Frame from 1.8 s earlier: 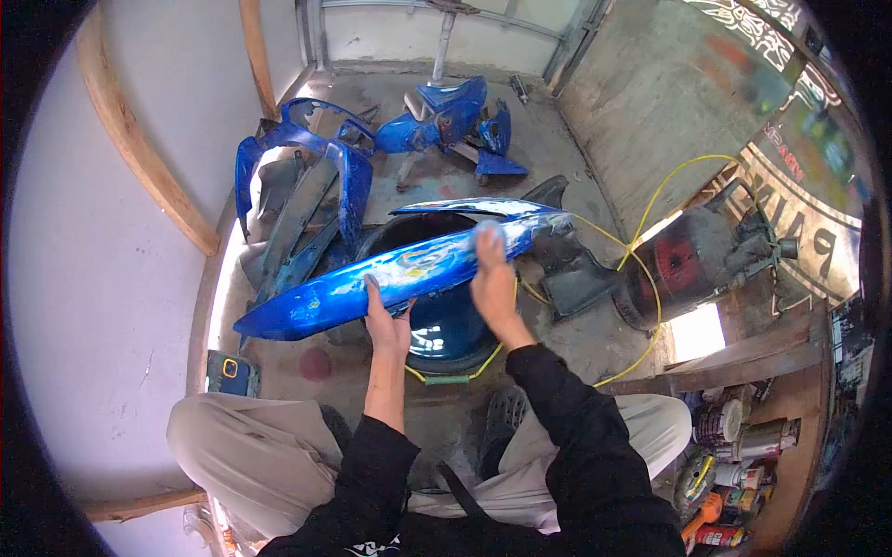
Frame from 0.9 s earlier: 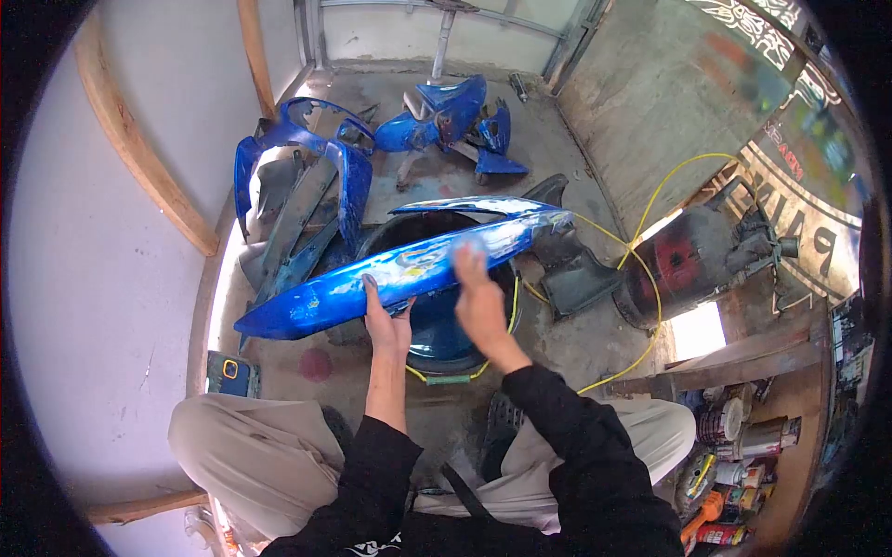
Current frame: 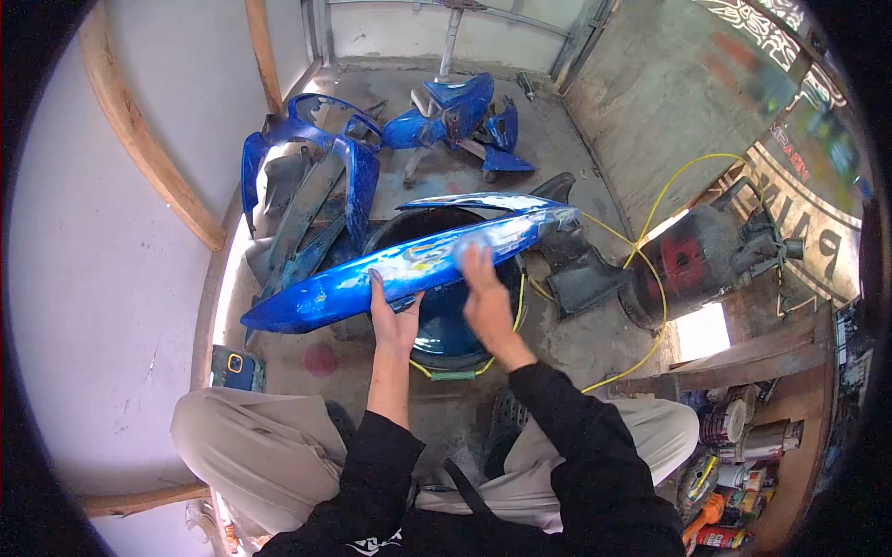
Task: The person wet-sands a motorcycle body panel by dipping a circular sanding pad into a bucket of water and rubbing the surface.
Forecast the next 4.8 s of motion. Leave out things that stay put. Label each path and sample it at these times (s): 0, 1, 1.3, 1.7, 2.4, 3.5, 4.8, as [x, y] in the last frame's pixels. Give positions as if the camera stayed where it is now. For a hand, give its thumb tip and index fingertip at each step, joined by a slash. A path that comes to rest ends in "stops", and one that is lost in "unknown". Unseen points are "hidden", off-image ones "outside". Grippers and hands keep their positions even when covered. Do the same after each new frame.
round sanding pad: [472, 249] [435, 278] [501, 249] [483, 243] [429, 259] [449, 250] [481, 263]
right hand: [479, 286]/[466, 246] [451, 312]/[431, 276] [495, 283]/[493, 245] [482, 270]/[480, 237] [436, 288]/[417, 254] [453, 273]/[441, 238] [489, 250]/[481, 241]

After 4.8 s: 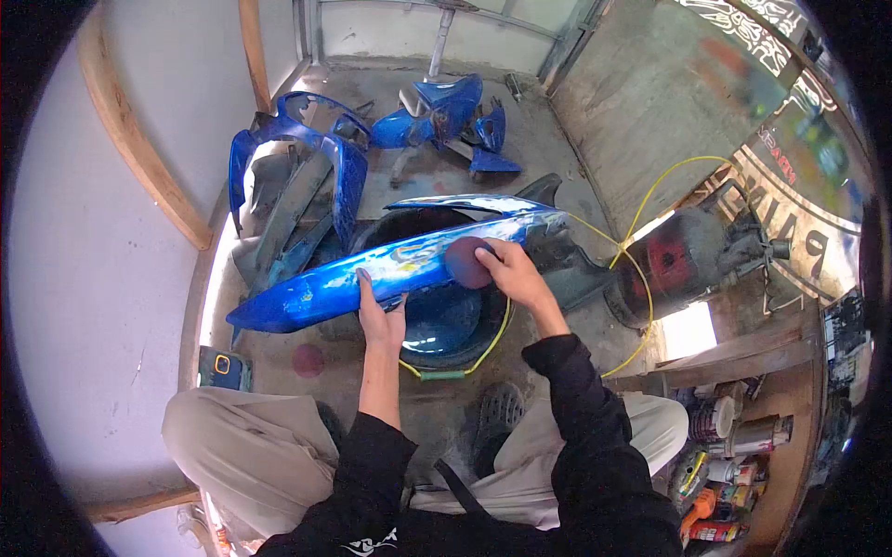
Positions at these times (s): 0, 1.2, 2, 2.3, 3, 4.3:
round sanding pad: [468, 262] [451, 314] hidden hidden [474, 303] [481, 240]
right hand: [476, 249]/[469, 240] [448, 321]/[449, 310] [443, 314]/[436, 293] [452, 302]/[447, 286] [470, 303]/[463, 291] [479, 256]/[474, 224]

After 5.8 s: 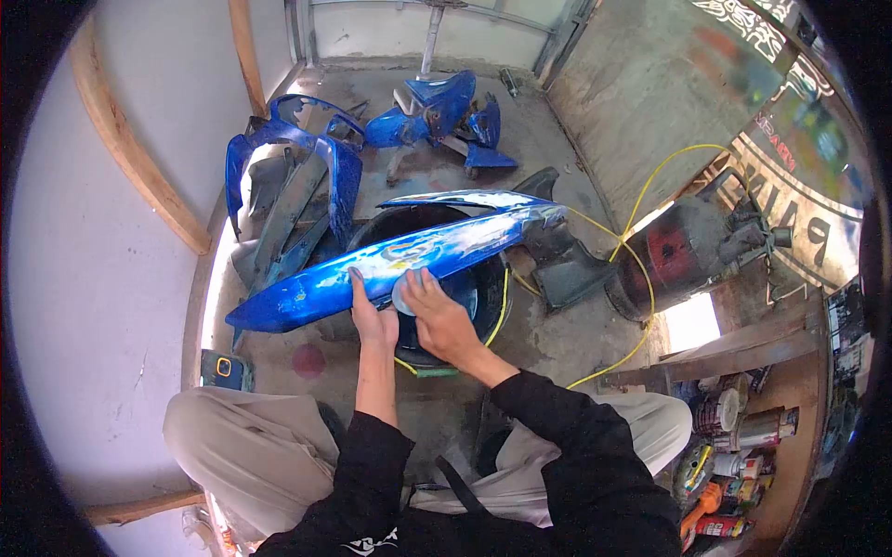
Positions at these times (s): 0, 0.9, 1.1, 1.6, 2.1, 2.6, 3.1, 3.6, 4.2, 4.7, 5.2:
round sanding pad: [411, 292] [465, 249] [449, 257] [444, 268] [428, 272] [431, 268] [415, 266] [410, 253] [478, 233] [460, 249] [432, 272]
right hand: [428, 307]/[407, 279] [470, 264]/[464, 240] [453, 278]/[445, 254] [447, 282]/[445, 270] [436, 290]/[430, 275] [442, 286]/[426, 266] [436, 291]/[401, 265] [434, 279]/[400, 250] [471, 255]/[466, 220] [459, 279]/[454, 239] [439, 301]/[434, 260]

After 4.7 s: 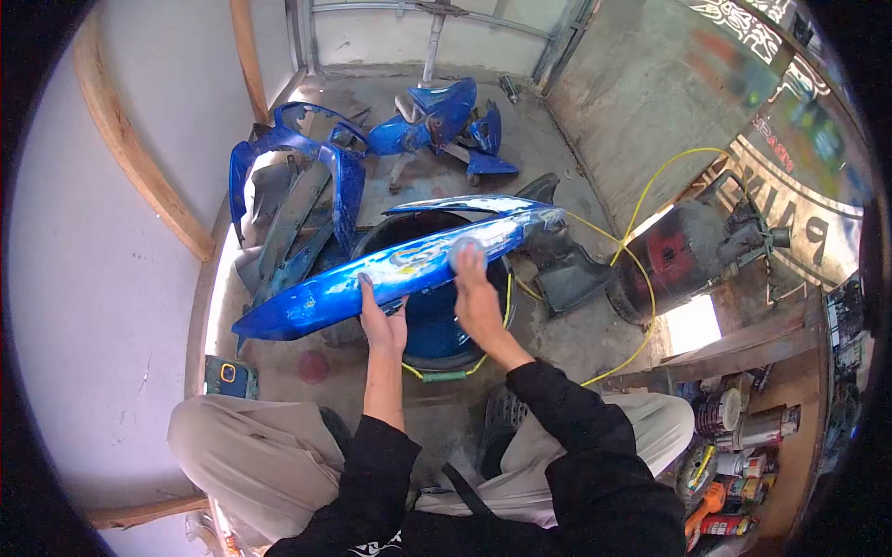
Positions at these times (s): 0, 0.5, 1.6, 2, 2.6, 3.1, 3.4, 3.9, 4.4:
round sanding pad: [466, 255] [439, 278] [459, 261] [421, 278] [463, 239] [486, 229] [434, 248] [445, 227] [463, 221]
right hand: [465, 284]/[461, 246] [446, 306]/[441, 266] [456, 289]/[458, 252] [434, 307]/[420, 268] [469, 264]/[460, 226] [484, 252]/[487, 216] [449, 275]/[433, 240] [463, 245]/[445, 221] [475, 240]/[459, 220]

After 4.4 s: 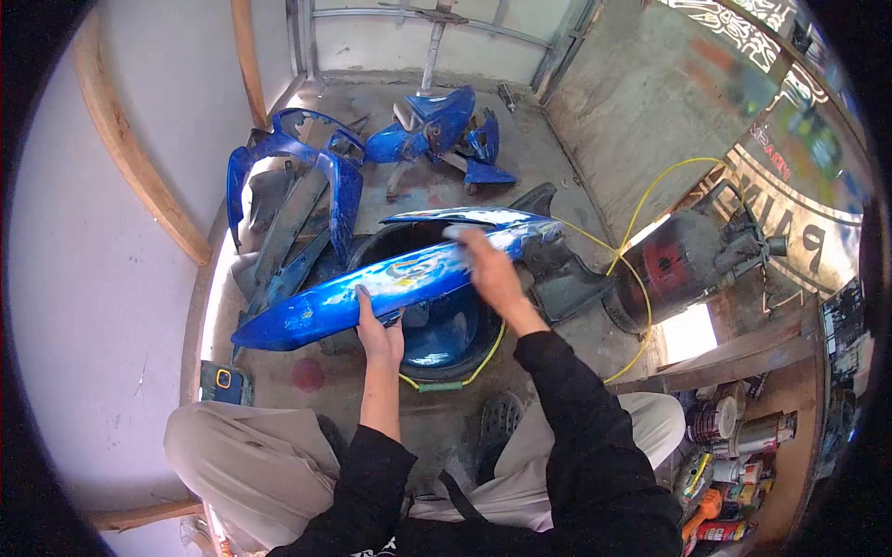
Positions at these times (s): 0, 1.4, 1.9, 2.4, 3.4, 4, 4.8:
round sanding pad: [460, 233] [440, 238] [429, 268] [475, 251] [486, 254] [482, 257] [501, 249]
left hand: [356, 284]/[364, 274] [373, 283]/[364, 273] [375, 288]/[364, 272] [379, 294]/[370, 276] [375, 296]/[365, 279] stops
right hand: [472, 251]/[456, 231] [458, 253]/[448, 234] [457, 296]/[430, 267] [477, 262]/[475, 236] [488, 276]/[481, 241] [486, 278]/[476, 247] [499, 267]/[495, 241]

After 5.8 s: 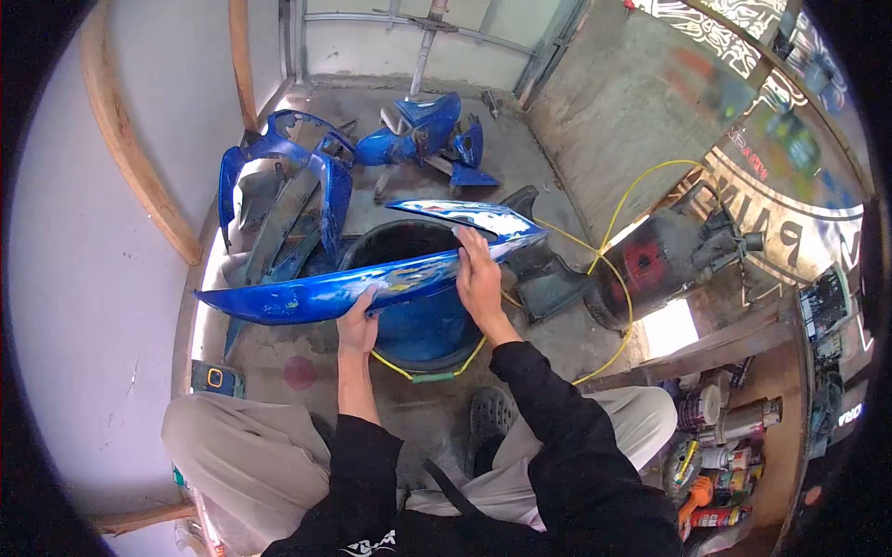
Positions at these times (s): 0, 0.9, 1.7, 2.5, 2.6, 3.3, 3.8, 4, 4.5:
round sanding pad: [464, 237] [412, 264] [490, 243] [478, 238] [450, 245] [432, 253] [458, 245] [478, 250] [501, 256]
right hand: [460, 249]/[457, 226] [418, 283]/[403, 255] [482, 258]/[483, 235] [465, 256]/[463, 232] [448, 265]/[443, 240] [438, 275]/[430, 247] [462, 264]/[456, 239] [478, 251]/[478, 235] [491, 242]/[493, 234]

